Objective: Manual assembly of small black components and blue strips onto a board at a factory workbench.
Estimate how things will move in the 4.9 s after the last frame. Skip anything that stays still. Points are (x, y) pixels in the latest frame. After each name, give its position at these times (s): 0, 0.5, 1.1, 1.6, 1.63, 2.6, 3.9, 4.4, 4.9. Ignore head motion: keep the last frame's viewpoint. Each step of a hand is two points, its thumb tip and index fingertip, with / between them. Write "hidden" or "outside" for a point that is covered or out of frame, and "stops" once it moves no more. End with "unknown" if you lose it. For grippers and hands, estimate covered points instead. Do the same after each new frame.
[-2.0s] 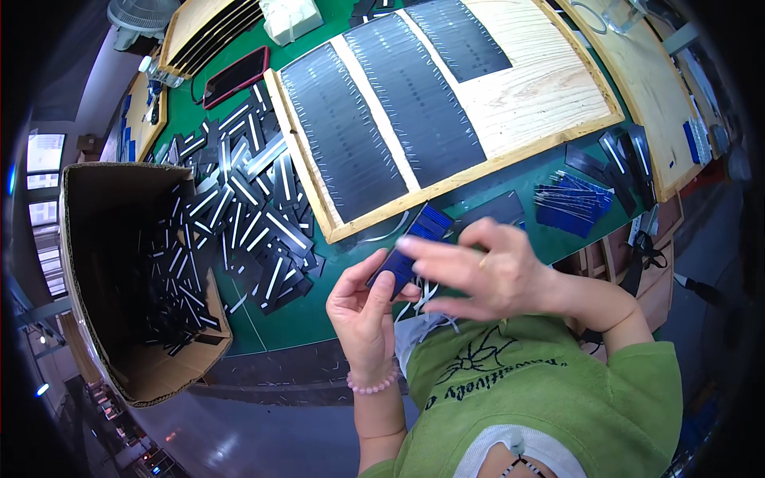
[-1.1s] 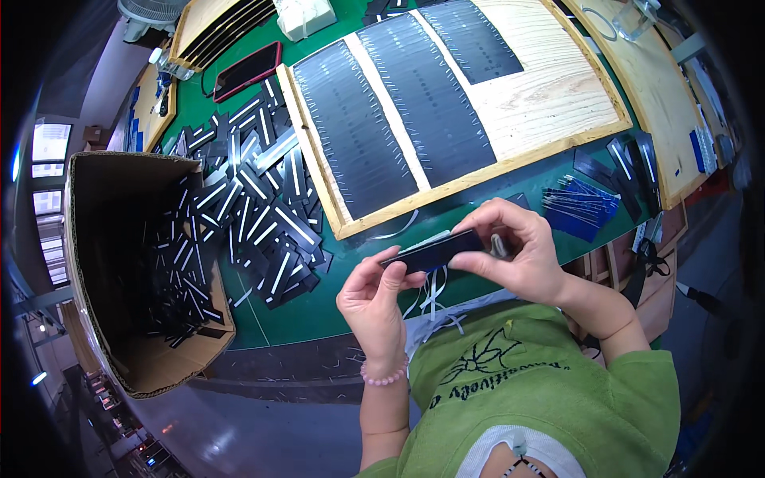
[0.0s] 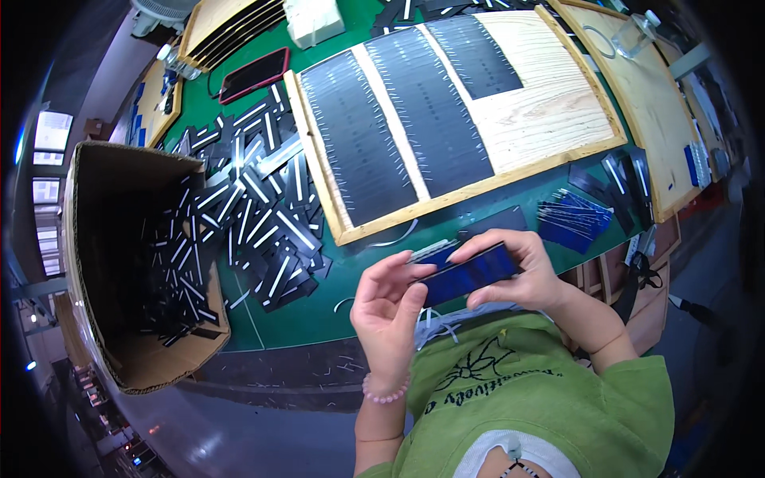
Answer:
black board with blue solar cell: (464, 275) (454, 288) (489, 239) (490, 231) (489, 232) hidden hidden hidden hidden
black rectangular backing board: hidden hidden (284, 289) (249, 277) (242, 281) (430, 276) (356, 251) (430, 277) (431, 276)
blue solar cell strip: hidden hidden hidden hidden hidden hidden (426, 272) (435, 285) (435, 284)
left hand: (428, 285)/(408, 256) (463, 287)/(435, 252) (287, 285)/(263, 272) (259, 291)/(250, 290) (251, 295)/(244, 292) (405, 273)/(415, 269) (312, 272)/(319, 253) (357, 270)/(395, 269) (361, 269)/(398, 270)
right hand: (468, 310)/(453, 258) (452, 323)/(444, 273) (511, 255)/(506, 225) (499, 242)/(498, 216) (499, 241)/(504, 219) (449, 292)/(440, 285) (456, 284)/(443, 285) (460, 293)/(471, 257) (461, 290)/(473, 256)

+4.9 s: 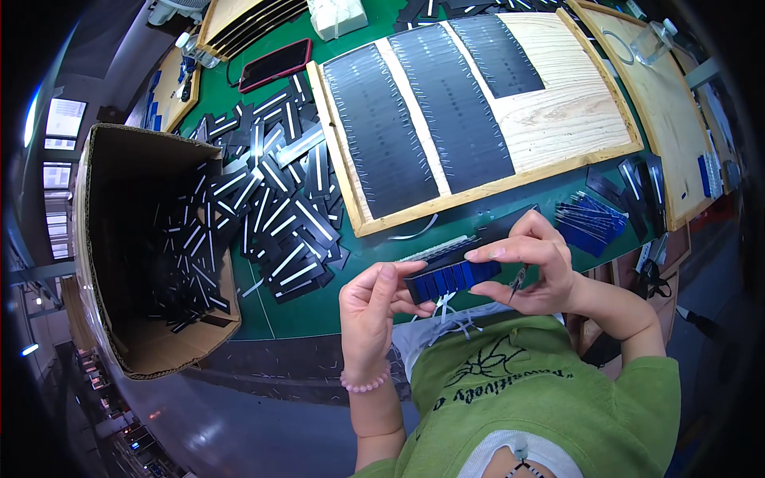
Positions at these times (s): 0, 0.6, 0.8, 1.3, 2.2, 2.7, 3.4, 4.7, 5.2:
black rectangular backing board: (449, 271) (458, 276) (459, 276) (462, 277) (461, 268) (456, 253) (471, 286) hidden hidden
blue solar cell strip: (453, 280) (460, 283) (460, 284) (464, 284) (462, 270) (459, 255) (471, 289) hidden hidden
small metal blade tool: (518, 281) (521, 283) (519, 285) (523, 286) hidden hidden (533, 276) hidden hidden
left hand: (379, 262)/(416, 265) (411, 275)/(422, 268) (405, 274)/(419, 268) (405, 272)/(422, 269) (424, 281)/(418, 270) (428, 282)/(415, 265) (438, 280)/(429, 269) (299, 266)/(289, 256) (292, 244)/(296, 234)
right hand: (478, 287)/(493, 253) (475, 296)/(492, 256) (473, 298)/(493, 255) (475, 298)/(496, 256) (479, 289)/(476, 281) (465, 300)/(460, 285) (496, 320)/(491, 255) (494, 91)/(503, 29) (487, 214)/(494, 192)

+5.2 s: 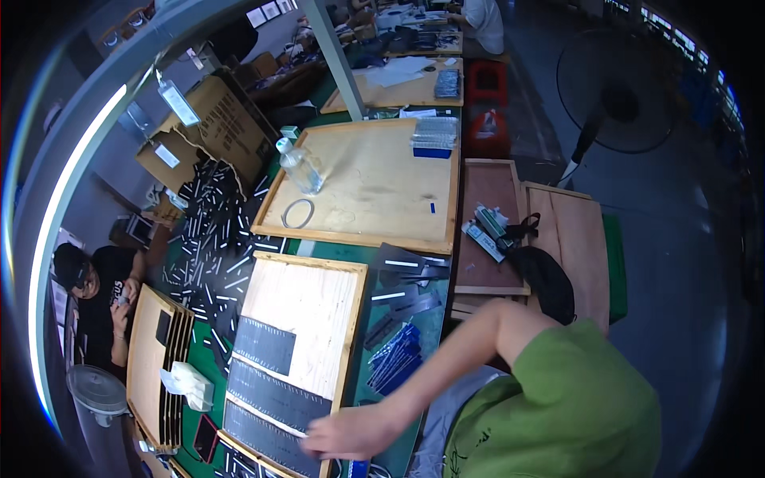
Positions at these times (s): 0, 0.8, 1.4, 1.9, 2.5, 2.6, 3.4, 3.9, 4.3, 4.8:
black rectangular backing board: hidden outside hidden hidden (339, 476) outside outside outside outside outside
left hand: outside outside outside outside outside/(341, 472) outside/(350, 475) outside outside outside outside
right hand: (324, 461)/(315, 451) (375, 430)/(366, 431) (384, 441)/(378, 437) (393, 433)/(382, 433) (353, 471)/outside (352, 473)/outside (389, 470)/(360, 477) (380, 471)/outside (377, 470)/(335, 468) (377, 473)/(333, 470)

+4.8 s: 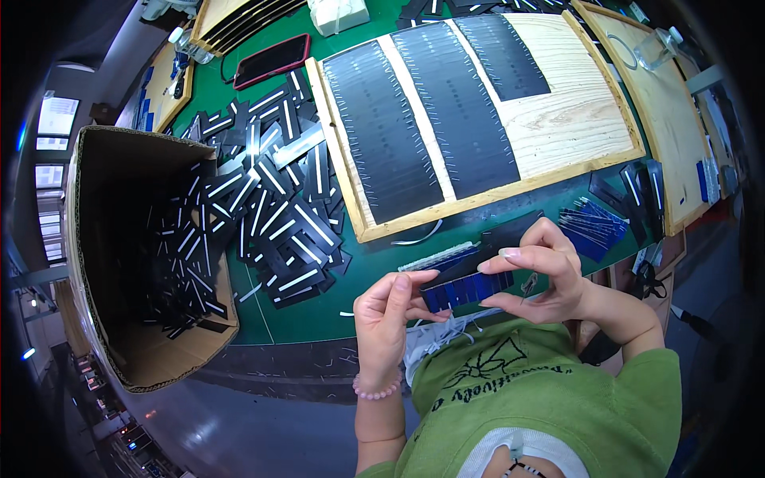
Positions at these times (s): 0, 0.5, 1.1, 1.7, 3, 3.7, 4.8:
black rectangular backing board: (465, 282) (464, 281) (468, 290) (470, 289) (471, 274) (461, 269) (490, 321)
blue solar cell strip: (469, 290) (468, 289) (470, 298) (472, 297) (474, 277) (463, 271) (491, 324)
small metal blade tool: (530, 284) (530, 286) (522, 294) (526, 293) (530, 312) hidden (531, 307)
left hand: (396, 274)/(428, 274) (392, 276)/(427, 275) (423, 292)/(428, 282) (424, 289)/(433, 283) (440, 293)/(433, 279) (442, 286)/(424, 281) (458, 308)/(454, 292)
right hand: (488, 296)/(502, 252) (490, 296)/(504, 254) (482, 311)/(490, 260) (488, 307)/(492, 260) (494, 295)/(496, 286) (497, 295)/(485, 296) (505, 362)/(495, 297)

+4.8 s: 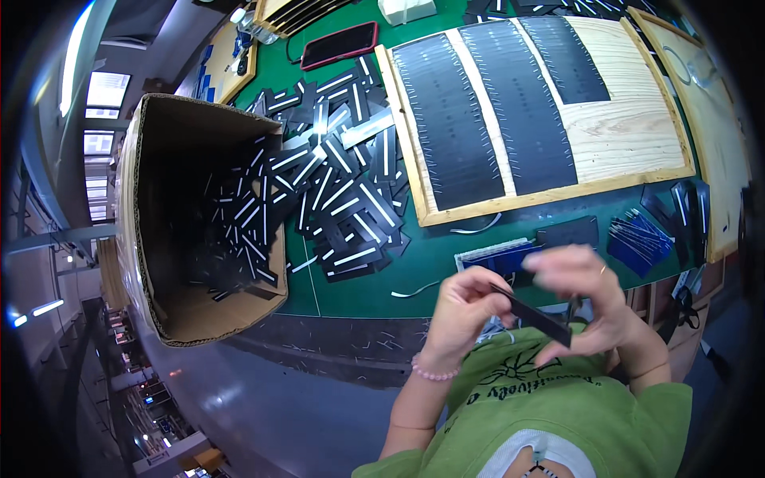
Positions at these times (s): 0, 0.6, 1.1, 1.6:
black rectangular backing board: (533, 317) (561, 240) hidden hidden
black rectangular backing board: hidden (346, 261) (511, 272) (457, 243)
left hand: (505, 300)/(503, 284) (349, 260)/(335, 250) (493, 267)/(504, 260) (410, 252)/(415, 235)
right hand: (540, 359)/(542, 292) (562, 261)/(561, 229) (532, 287)/(530, 270) (520, 279)/(520, 263)

